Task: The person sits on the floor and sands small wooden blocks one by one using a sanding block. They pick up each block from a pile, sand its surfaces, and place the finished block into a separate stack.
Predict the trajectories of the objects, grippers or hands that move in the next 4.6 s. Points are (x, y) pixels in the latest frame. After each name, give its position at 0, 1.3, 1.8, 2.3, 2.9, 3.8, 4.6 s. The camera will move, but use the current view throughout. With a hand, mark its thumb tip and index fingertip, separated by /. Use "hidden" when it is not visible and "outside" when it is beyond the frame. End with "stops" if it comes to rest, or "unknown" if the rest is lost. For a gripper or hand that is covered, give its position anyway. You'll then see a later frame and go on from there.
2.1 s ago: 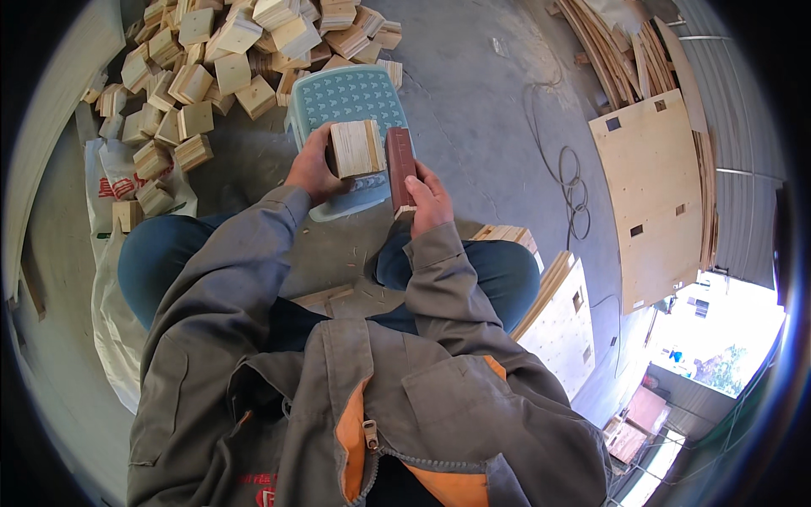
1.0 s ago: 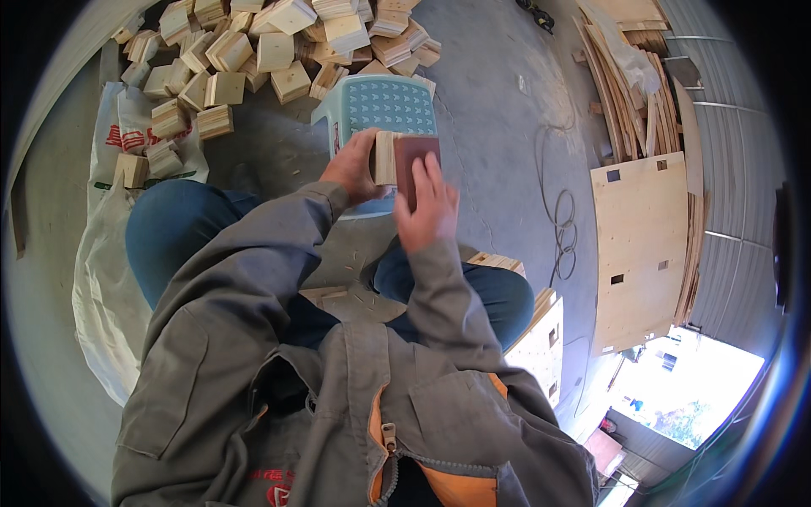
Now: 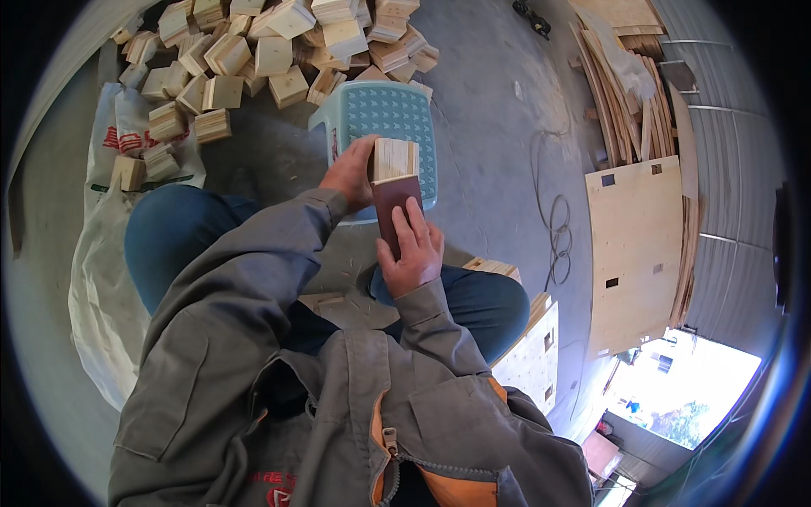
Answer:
layered plywood block: (395, 161) (374, 171) (393, 154) (381, 167) (396, 162) stops
reddish-brown sanding block: (398, 212) (395, 151) (405, 182) (403, 140) (409, 212) (431, 177) (421, 121)
right hand: (384, 241)/(395, 207) (384, 180)/(391, 147) (388, 212)/(397, 177) (390, 168)/(398, 136) (393, 241)/(404, 207) (411, 203)/(429, 171) (411, 143)/(421, 113)

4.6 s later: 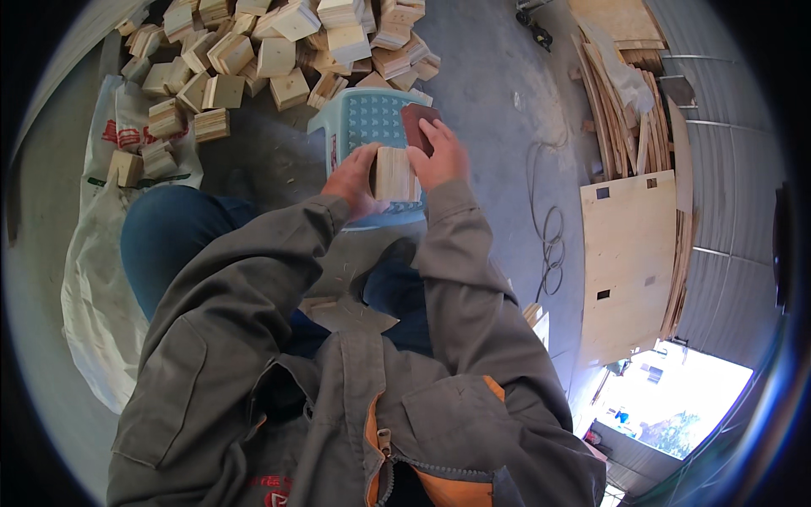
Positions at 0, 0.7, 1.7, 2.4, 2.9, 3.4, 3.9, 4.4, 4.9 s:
layered plywood block: (395, 174) (387, 173) (379, 177) (397, 173) (385, 169) (392, 187) (386, 173) (391, 174) (395, 176)
reddish-brown sanding block: (423, 131) (414, 156) (401, 152) (431, 240) (418, 222) (426, 238) (437, 227) (424, 224) (465, 165)
left hand: (384, 206)/(383, 154) (385, 203)/(384, 153) (389, 199)/(385, 146) (386, 206)/(381, 141) (382, 175)/(367, 145) (382, 194)/(369, 161) (382, 209)/(366, 136) (382, 208)/(375, 148) (384, 205)/(380, 149)
right hand: (412, 153)/(424, 123) (402, 185)/(411, 151) (387, 181)/(396, 149) (424, 249)/(445, 227) (411, 235)/(429, 215) (418, 251)/(438, 229) (415, 247)/(451, 223) (399, 244)/(441, 217) (437, 188)/(479, 162)

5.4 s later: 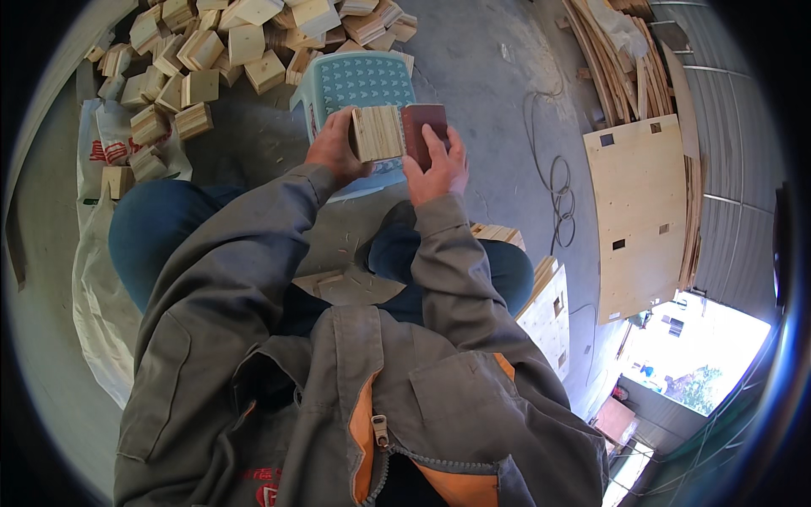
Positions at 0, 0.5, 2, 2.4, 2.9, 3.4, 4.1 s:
reddish-brown sanding block: (424, 136) (451, 149) (421, 138) (429, 147) (412, 134) (411, 186) (474, 132)
right hand: (407, 164)/(428, 129) (424, 170)/(450, 140) (398, 169)/(416, 136) (401, 177)/(418, 145) (390, 164)/(408, 131) (392, 217)/(403, 184) (447, 156)/(468, 127)

